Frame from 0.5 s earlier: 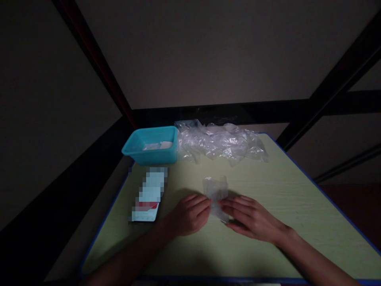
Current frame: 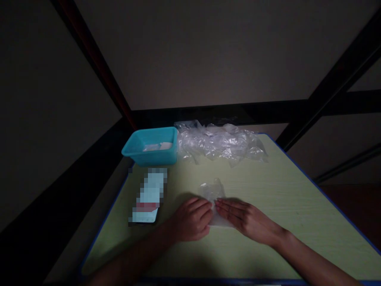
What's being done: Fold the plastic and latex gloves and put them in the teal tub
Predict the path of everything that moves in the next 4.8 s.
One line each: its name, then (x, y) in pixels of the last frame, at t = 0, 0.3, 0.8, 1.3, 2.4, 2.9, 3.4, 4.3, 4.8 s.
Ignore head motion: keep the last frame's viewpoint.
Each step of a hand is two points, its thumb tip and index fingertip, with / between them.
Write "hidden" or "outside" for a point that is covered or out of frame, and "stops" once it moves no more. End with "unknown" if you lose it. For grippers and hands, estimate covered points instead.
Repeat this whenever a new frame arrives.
folded clear plastic glove: (214, 203) (214, 198) (215, 192) (215, 190) (213, 192) (212, 192) (213, 192) stops
left hand: (211, 222)/(212, 217) (206, 214)/(213, 213) (202, 203)/(206, 192) (203, 201)/(203, 184) (202, 200)/(203, 189) (203, 201)/(204, 191) (202, 199)/(204, 193) (199, 201)/(209, 189) (206, 208)/(215, 202)
right hand: (227, 216)/(214, 210) (226, 215)/(214, 209) (221, 189)/(230, 201) (221, 185)/(221, 182) (217, 195)/(206, 190) (218, 205)/(205, 189) (217, 216)/(204, 195) (222, 222)/(207, 202) (225, 204)/(219, 197)

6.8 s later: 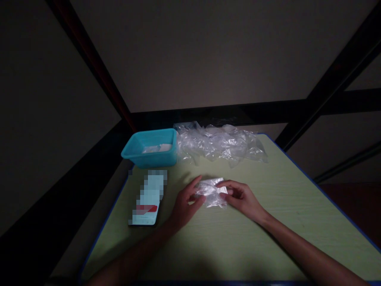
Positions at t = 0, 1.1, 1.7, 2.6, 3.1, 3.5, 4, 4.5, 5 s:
folded clear plastic glove: (212, 192) (216, 211) (211, 198) (208, 194) (200, 169) (198, 164) (204, 158) (211, 149) (179, 158)
teal plastic tub: (151, 148) (151, 148) (151, 148) (151, 148) (151, 148) (151, 146) (150, 144) (173, 157) (183, 165)
left hand: (204, 198)/(201, 177) (212, 209)/(218, 206) (206, 200)/(205, 182) (202, 198)/(202, 178) (152, 156)/(146, 158) unknown
right hand: (219, 196)/(216, 190) (218, 197)/(213, 186) (219, 200)/(211, 180) (210, 199)/(205, 193) (200, 169)/(198, 167) (198, 163)/(197, 163) (204, 156)/(204, 156) (211, 147)/(208, 141) (190, 159)/(170, 141)

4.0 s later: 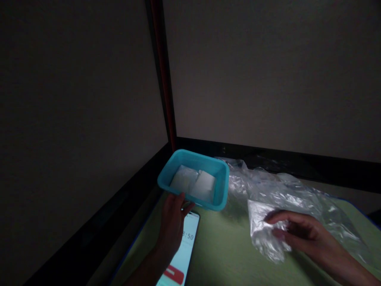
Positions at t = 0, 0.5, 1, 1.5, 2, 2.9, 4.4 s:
folded clear plastic glove: (268, 230) (294, 232) (231, 218) (233, 224) (231, 226) (232, 227) (229, 221)
teal plastic tub: (194, 180) (219, 208) (229, 221) stops
left hand: (187, 192)/(182, 192) (203, 215)/(203, 211) (212, 227)/(210, 218) (212, 225)/(209, 214) stops
right hand: (270, 230)/(266, 225) (296, 229)/(285, 213) (247, 225)/(221, 188) (242, 228)/(220, 192) (240, 234)/(218, 199) (232, 214)/(225, 219) (238, 220)/(223, 203)

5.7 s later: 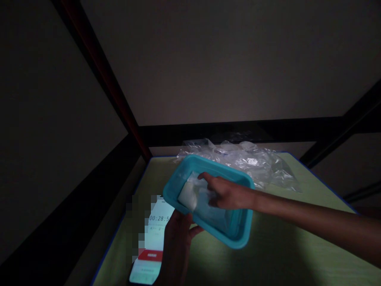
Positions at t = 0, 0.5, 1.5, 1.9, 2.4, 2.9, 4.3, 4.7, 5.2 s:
folded clear plastic glove: (211, 205) (210, 204) (209, 205) (210, 206) (211, 202) (183, 179) (168, 177) stops
teal plastic tub: (209, 200) (209, 201) (209, 202) (210, 202) (208, 198) (169, 169) (153, 174) stops
clear plastic glove: hidden hidden hidden hidden hidden hidden (285, 170) (283, 171) (286, 199)
left hand: (192, 207)/(190, 200) (192, 209)/(190, 202) (194, 208)/(191, 200) (194, 208)/(193, 200) (192, 211)/(190, 200) (159, 194)/(155, 196) (143, 193)/(140, 197) (164, 209)/(156, 211) (254, 238)/(239, 226)
right hand: (212, 204)/(199, 179) (220, 203)/(200, 178) (223, 219)/(208, 216) (224, 221)/(205, 216) (232, 206)/(231, 206) (303, 233)/(303, 240) (280, 193)/(277, 185) (282, 197)/(274, 182) (268, 234)/(254, 222)

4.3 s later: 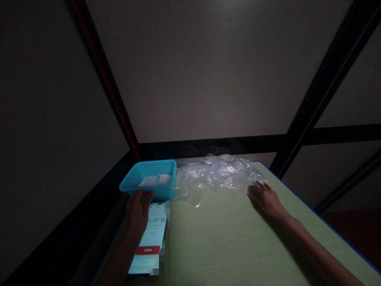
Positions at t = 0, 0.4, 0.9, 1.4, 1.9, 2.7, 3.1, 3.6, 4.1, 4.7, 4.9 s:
clear plastic glove: (253, 175) (246, 174) (243, 192) (230, 225) (231, 243) (232, 248) (234, 249) (230, 244) (232, 240) (232, 237) (232, 236)
left hand: (143, 192)/(140, 193) (156, 196)/(151, 198) (216, 217)/(210, 213) (212, 230)/(215, 220) (210, 232)/(209, 215) (213, 222)/(211, 227) (210, 221)/(204, 217) (196, 219)/(196, 209) (232, 283)/(230, 257) (212, 240)/(221, 245) (213, 248)/(222, 254)
right hand: (250, 193)/(250, 188) (246, 194)/(242, 183) (230, 217)/(223, 212) (220, 270)/(209, 250) (225, 266)/(222, 265) (225, 269)/(216, 268) (227, 275)/(211, 255) (237, 272)/(215, 234) (236, 266)/(217, 225) (235, 264)/(216, 227) (235, 262)/(216, 224)

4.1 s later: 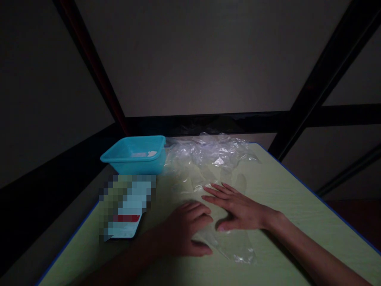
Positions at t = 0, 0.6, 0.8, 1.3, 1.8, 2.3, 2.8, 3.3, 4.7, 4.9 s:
clear plastic glove: (217, 211) (217, 209) (217, 208) (215, 201) (208, 188) (206, 190) (206, 211) (213, 223) (225, 229) (228, 233)
left hand: (211, 250)/(212, 227) (195, 211)/(205, 216) (195, 218)/(205, 224) (192, 207)/(199, 210) (190, 195)/(193, 199) (184, 195)/(187, 192) (194, 208)/(195, 207) (187, 180)/(196, 189) (161, 228)/(177, 228) (158, 226)/(191, 229)
right hand: (217, 235)/(203, 198) (216, 233)/(202, 200) (217, 231)/(202, 198) (216, 244)/(211, 218) (223, 201)/(219, 206) (218, 207)/(212, 193) (221, 220)/(227, 226) (221, 189)/(222, 192) (234, 178)/(229, 173) (221, 201)/(211, 189)

